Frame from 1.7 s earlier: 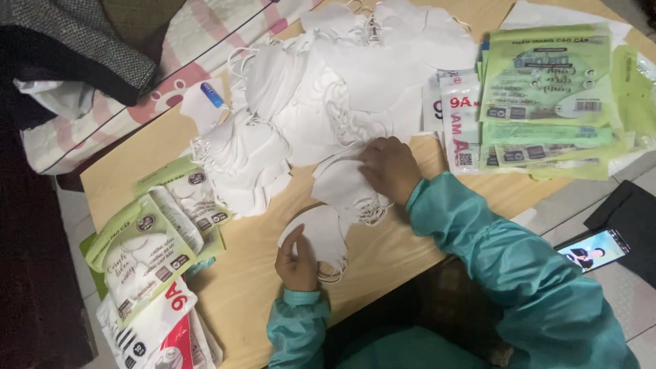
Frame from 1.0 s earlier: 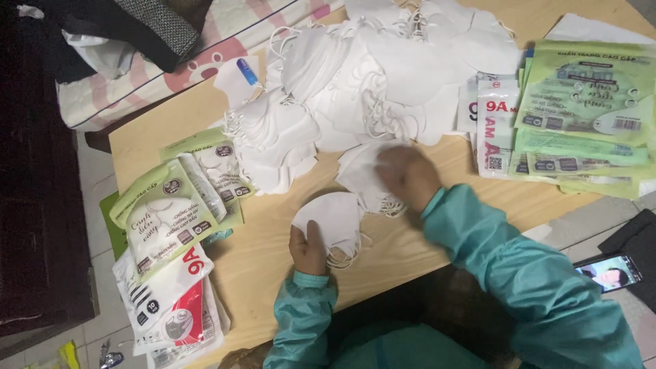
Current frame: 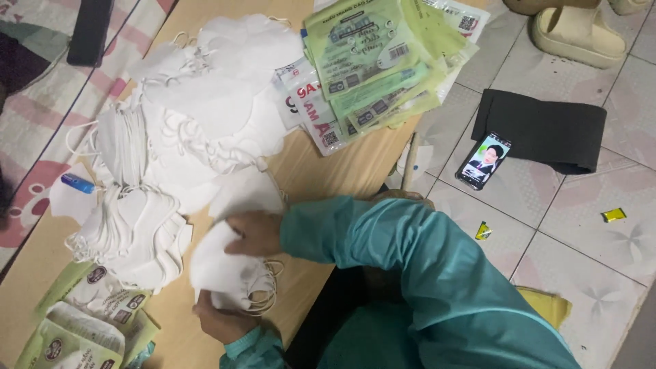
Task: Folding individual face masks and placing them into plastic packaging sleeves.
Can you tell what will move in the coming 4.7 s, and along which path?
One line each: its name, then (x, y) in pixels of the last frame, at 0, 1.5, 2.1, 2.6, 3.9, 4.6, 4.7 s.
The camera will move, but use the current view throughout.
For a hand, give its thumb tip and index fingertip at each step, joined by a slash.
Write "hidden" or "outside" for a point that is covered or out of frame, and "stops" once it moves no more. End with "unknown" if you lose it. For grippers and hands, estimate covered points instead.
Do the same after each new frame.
stack of white face masks: (234, 279) (237, 272) (241, 284) (238, 281) (243, 280) (239, 267) (238, 266)
white face mask: hidden (216, 206) (240, 256) (247, 254) (237, 243) hidden hidden
left hand: (202, 299)/(210, 284) (217, 287)/(216, 277) (207, 293)/(215, 277) (215, 288)/(221, 281) (207, 288)/(209, 276) (219, 284)/(210, 277) (218, 286)/(209, 278)
right hand: (225, 251)/(232, 240) (228, 198)/(225, 188) (232, 242)/(227, 228) (242, 225)/(232, 222) (231, 205)/(224, 200) (256, 199)/(246, 184) (255, 196)/(249, 187)

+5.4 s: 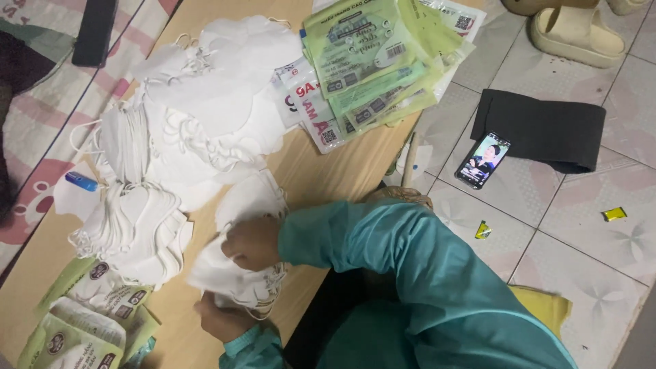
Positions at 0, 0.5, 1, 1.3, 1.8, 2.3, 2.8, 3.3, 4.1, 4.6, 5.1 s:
stack of white face masks: (244, 282) (232, 272) (234, 270) (238, 272) (237, 277) (237, 267) (239, 273) (236, 275) (241, 265) (237, 271) (241, 267)
white face mask: hidden (238, 207) (238, 208) (203, 211) (233, 271) hidden hidden hidden hidden hidden hidden
white face mask: hidden hidden hidden hidden (250, 198) (238, 201) (212, 208) (226, 269) hidden hidden hidden
white face mask: hidden hidden hidden hidden hidden hidden hidden (252, 195) (247, 197) (229, 265) hidden
left hand: (204, 293)/(213, 278) (208, 292)/(195, 295) (211, 289)/(209, 283) (209, 288)/(210, 279) (215, 283)/(209, 278) (211, 288)/(200, 285) (205, 292)/(210, 280) (212, 287)/(224, 292) (215, 288)/(199, 293) (216, 294)/(220, 283) (218, 285)/(215, 280)
right hand: (235, 258)/(241, 258) (261, 204)/(253, 205) (262, 199)/(246, 191) (232, 195)/(225, 196) (238, 242)/(230, 243) (262, 208)/(254, 203) (244, 205)/(229, 205) (245, 252)/(233, 249) (262, 197)/(259, 194) (239, 262)/(241, 261) (271, 208)/(262, 196)

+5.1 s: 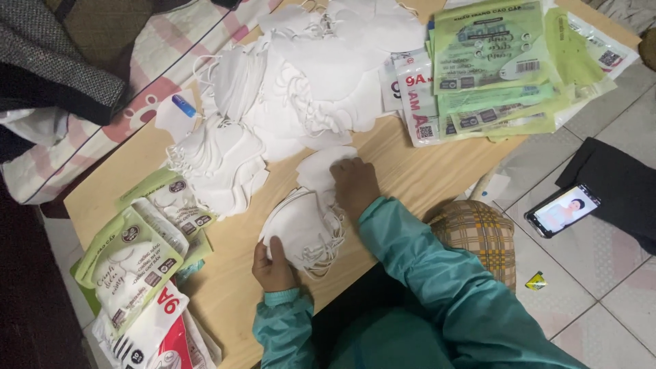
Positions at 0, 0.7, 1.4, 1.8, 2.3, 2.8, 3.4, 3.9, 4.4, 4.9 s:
stack of white face masks: (300, 230) (303, 241) (300, 233) (301, 233) (296, 232) (301, 229) (295, 243) (295, 218) (330, 164) (328, 168)
small stack of white face masks: hidden hidden hidden hidden hidden hidden hidden (236, 243) (256, 238) (291, 208)
white face mask: (324, 170) (292, 221) hidden hidden hidden hidden hidden hidden hidden hidden
white face mask: hidden (332, 172) (324, 174) (314, 175) hidden hidden hidden hidden hidden hidden
white face mask: hidden hidden hidden hidden (332, 168) (323, 171) (286, 215) hidden hidden hidden
left hand: (277, 238)/(275, 232) (263, 245)/(273, 232) (274, 242)/(273, 241) (273, 241)/(271, 240) (271, 239)/(276, 243) (276, 237)/(274, 233) (264, 241)/(272, 226) (223, 264)/(226, 264) (253, 252)/(249, 257) (285, 221)/(270, 225)
right hand: (339, 186)/(334, 173) (311, 226)/(306, 221) (341, 185)/(341, 179) (328, 187)/(325, 179) (314, 199)/(314, 196) (331, 191)/(330, 186) (305, 224)/(301, 222) (293, 262)/(283, 225) (328, 198)/(325, 168) (332, 155)/(337, 121)

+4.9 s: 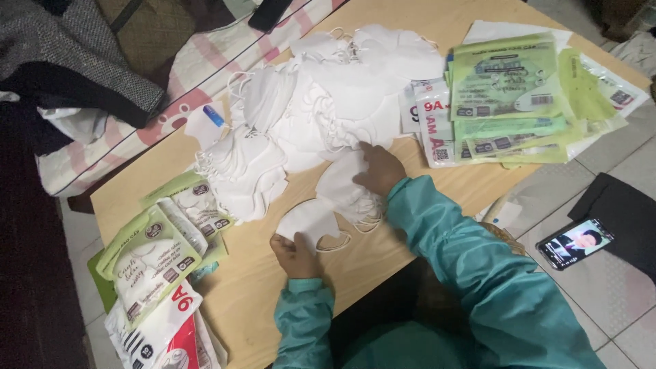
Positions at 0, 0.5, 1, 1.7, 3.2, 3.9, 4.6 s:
white face mask: (343, 182) (325, 196) hidden hidden hidden hidden hidden
left hand: (303, 234)/(288, 237) (292, 235)/(301, 224) (298, 238)/(274, 234) (298, 240)/(295, 232) (294, 240)/(296, 231) (291, 245)/(290, 236) (288, 241)/(291, 234)
right hand: (354, 174)/(360, 142) (339, 185)/(343, 181) (336, 207)/(336, 192) (347, 192)/(352, 195) (317, 250)/(318, 247) (347, 202)/(351, 200) (321, 249)/(320, 247)

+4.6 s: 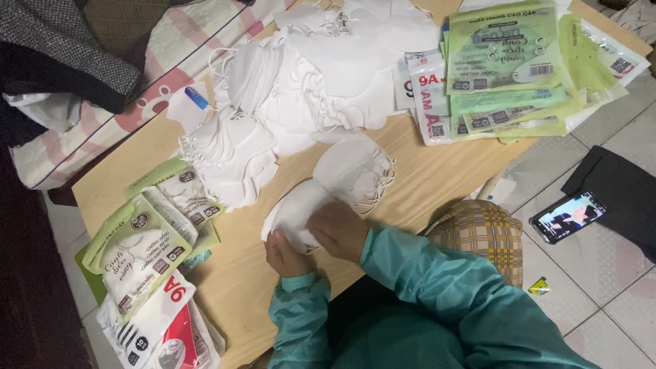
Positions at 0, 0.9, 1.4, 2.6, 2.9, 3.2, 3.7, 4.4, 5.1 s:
white face mask: hidden (344, 165) (343, 158) (298, 210) hidden hidden hidden hidden hidden
left hand: (280, 228)/(283, 220) (284, 232)/(281, 222) (284, 232)/(282, 223) (274, 229)/(283, 222) (287, 227)/(279, 230) (267, 225)/(266, 231) (280, 221)/(280, 212) stops
right hand: (313, 234)/(313, 232) (344, 185)/(345, 178) (344, 176)/(345, 173) (318, 210)/(313, 202) (311, 215)/(312, 214) (340, 188)/(341, 180) (334, 184)/(331, 182) (338, 190)/(341, 185) (346, 181)/(345, 173)

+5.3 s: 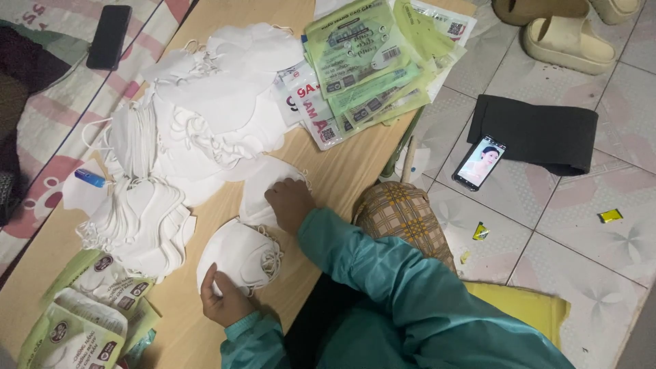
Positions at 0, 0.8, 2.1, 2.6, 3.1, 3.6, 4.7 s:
white face mask: hidden hidden hidden (265, 191) (246, 206) hidden hidden
right hand: (277, 205)/(272, 200) (238, 268)/(240, 261) (243, 272)/(243, 274) (275, 212)/(270, 205) (245, 231)/(243, 231) (256, 228)/(254, 229) (273, 219)/(270, 216)

